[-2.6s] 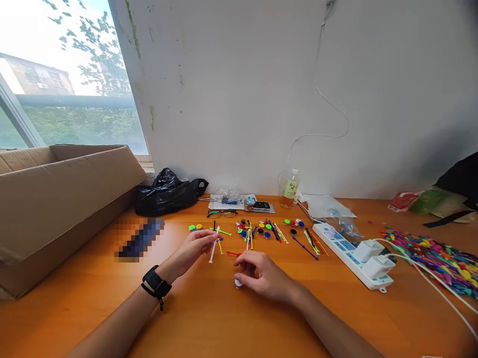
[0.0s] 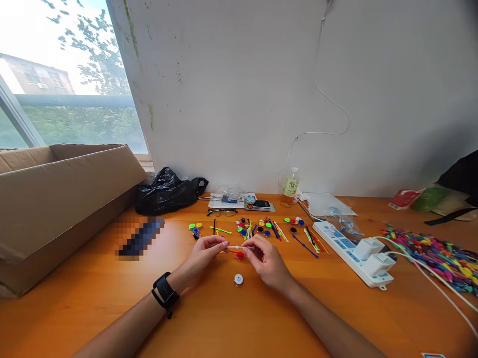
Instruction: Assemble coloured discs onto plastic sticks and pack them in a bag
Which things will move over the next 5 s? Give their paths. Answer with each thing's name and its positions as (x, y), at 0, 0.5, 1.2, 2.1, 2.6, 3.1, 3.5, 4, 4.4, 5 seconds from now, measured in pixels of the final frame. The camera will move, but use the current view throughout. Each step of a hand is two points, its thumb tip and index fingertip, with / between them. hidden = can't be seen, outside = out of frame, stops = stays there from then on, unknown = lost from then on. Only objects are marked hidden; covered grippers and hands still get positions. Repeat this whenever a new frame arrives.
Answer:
white plastic stick: (235, 248) (236, 252) (242, 241) (245, 238) (237, 251) (232, 260) (233, 260) stops
white disc: (238, 279) (238, 279) (238, 279) (234, 264) (234, 258) stops
left hand: (231, 244)/(229, 245) (236, 252)/(232, 250) (244, 295)/(245, 280) (241, 274)/(240, 264) (244, 267)/(243, 262) (245, 265)/(242, 263) (244, 263)/(243, 260) (244, 263)/(245, 263) stops
right hand: (244, 248)/(243, 252) (242, 252)/(240, 254) (251, 246)/(245, 246) (253, 243)/(249, 243) (240, 253)/(240, 255) (238, 260)/(238, 264) stops

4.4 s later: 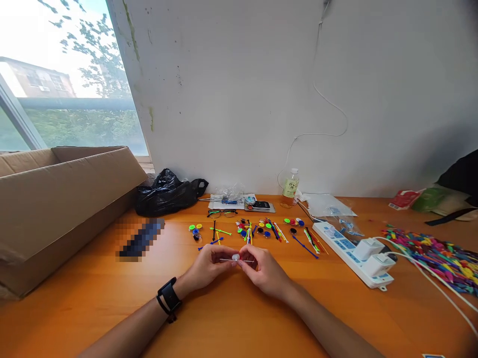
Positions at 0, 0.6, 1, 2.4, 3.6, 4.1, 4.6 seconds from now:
white disc: (236, 258) (236, 258) (236, 258) (237, 262) (235, 268) (238, 265) (239, 266)
left hand: (243, 263)/(244, 264) (243, 264)/(247, 262) (240, 260)/(244, 260) (235, 266)/(243, 262) (236, 270)/(244, 267) stops
right hand: (238, 260)/(239, 263) (239, 262)/(239, 266) (240, 260)/(241, 266) (240, 268)/(244, 273) (239, 273)/(240, 277) (239, 270)/(243, 274) (245, 266)/(248, 272)

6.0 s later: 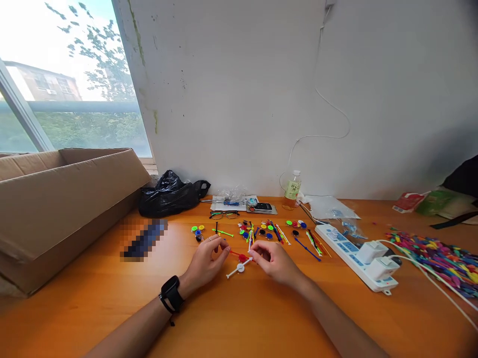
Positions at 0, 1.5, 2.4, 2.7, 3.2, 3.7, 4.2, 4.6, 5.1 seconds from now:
white plastic stick: (240, 267) (239, 265) (240, 281) (240, 281) (240, 282) (237, 269) (239, 265) stops
white disc: (240, 267) (239, 265) (241, 281) (240, 282) (240, 283) (239, 271) (240, 265) stops
red stick with red disc: (243, 259) (242, 256) (239, 271) (238, 271) (238, 272) (237, 273) (237, 259) (238, 265) (239, 267)
black disc: (199, 239) (199, 239) hidden hidden hidden (215, 241) (218, 238) (235, 257) (252, 248)
left hand: (228, 247)/(227, 255) (225, 254)/(233, 250) (217, 243)/(221, 238) (193, 227)/(202, 225) (202, 232)/(202, 237) (216, 236)/(217, 236) (218, 240)/(218, 235) (239, 252)/(236, 252) (234, 268)/(250, 268)
right hand: (249, 252)/(251, 259) (241, 274)/(237, 255) (239, 294)/(232, 270) (238, 296)/(233, 264) (241, 295)/(235, 269) (237, 276)/(234, 273) (243, 273)/(232, 260) (238, 269)/(230, 257) (248, 252)/(248, 247)

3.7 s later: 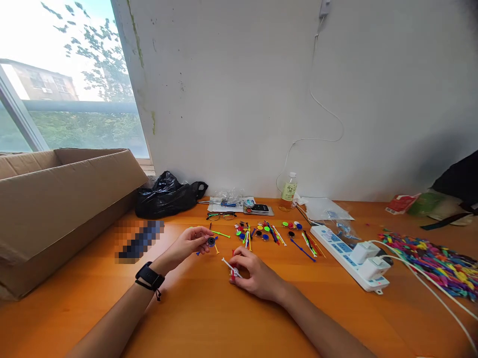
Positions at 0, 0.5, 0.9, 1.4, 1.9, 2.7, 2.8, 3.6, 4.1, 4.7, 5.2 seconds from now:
white disc: (235, 271) (236, 266) (236, 266) (237, 266) (237, 262) (228, 269) stops
red stick with red disc: (233, 273) (233, 260) (233, 266) (234, 268) (223, 267) (219, 261) (218, 265) stops
black disc: (211, 242) (214, 239) (230, 258) (247, 249) hidden hidden hidden hidden hidden (240, 258) (237, 270)
left hand: (212, 237)/(213, 238) (215, 241)/(214, 236) (235, 253)/(232, 253) (230, 269)/(245, 269) (230, 274)/(226, 274) (219, 255)/(216, 264) (215, 261)/(217, 266) (225, 261)/(215, 270) (216, 245)/(206, 257) (211, 238)/(211, 246) (211, 236)/(209, 242)
right hand: (233, 277)/(230, 274) (239, 274)/(228, 261) (233, 269)/(226, 258) (243, 253)/(244, 248) (241, 268)/(237, 260) (231, 282)/(225, 264) (231, 282)/(230, 264) (231, 275)/(230, 272) (229, 275)/(228, 271) (240, 263)/(235, 261) (237, 276)/(232, 268)

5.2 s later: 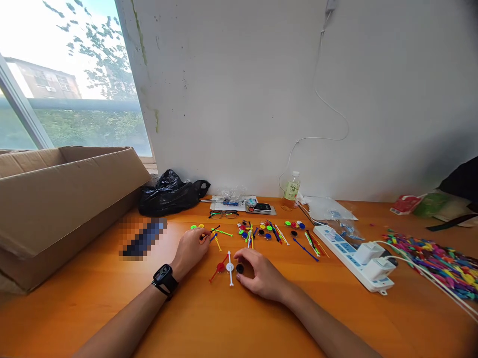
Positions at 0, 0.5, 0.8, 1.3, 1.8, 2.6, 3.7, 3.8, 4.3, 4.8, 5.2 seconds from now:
black plastic stick: (212, 230) (211, 231) (214, 229) (235, 254) (239, 245) (239, 243) (238, 241) (235, 238) (235, 243) (244, 245) (246, 250)
left hand: (214, 235)/(212, 240) (210, 234)/(211, 235) (210, 231)/(212, 232) (234, 253)/(238, 257) (230, 244)/(231, 242) (229, 244)/(230, 247) (227, 240)/(223, 251) (221, 236)/(218, 246) (223, 240)/(217, 251) (236, 254)/(234, 259) (241, 274)/(241, 271)
right hand: (240, 274)/(235, 266) (243, 273)/(234, 267) (241, 271)/(234, 263) (240, 256)/(239, 261) (249, 242)/(249, 243) (252, 237)/(252, 239) (256, 235)/(253, 237) (261, 232)/(254, 235) (248, 250)/(248, 235) (246, 250)/(240, 248) (243, 246)/(247, 248)

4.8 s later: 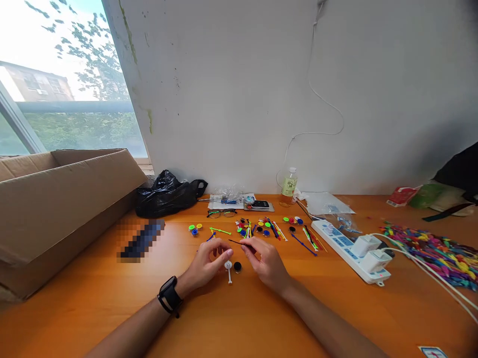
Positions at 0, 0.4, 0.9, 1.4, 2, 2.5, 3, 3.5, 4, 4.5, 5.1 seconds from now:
black disc: (238, 266) (237, 267) (231, 250) (230, 246) (235, 252) stops
black plastic stick: (241, 244) (244, 248) (243, 250) (240, 251) (238, 255) (238, 257) stops
left hand: (234, 252)/(233, 258) (239, 272)/(240, 269) (234, 257)/(234, 251) (236, 253)/(234, 248) (239, 254)/(240, 258) (240, 256)/(236, 265) stops
right hand: (244, 249)/(238, 247) (241, 245)/(245, 247) (243, 245)/(245, 245) (242, 249)/(242, 246) (240, 254)/(240, 252) (237, 257)/(240, 254) (236, 258)/(237, 256) (236, 256)/(237, 256) (237, 257)/(237, 257) (236, 260)/(236, 259) (237, 256)/(237, 256)

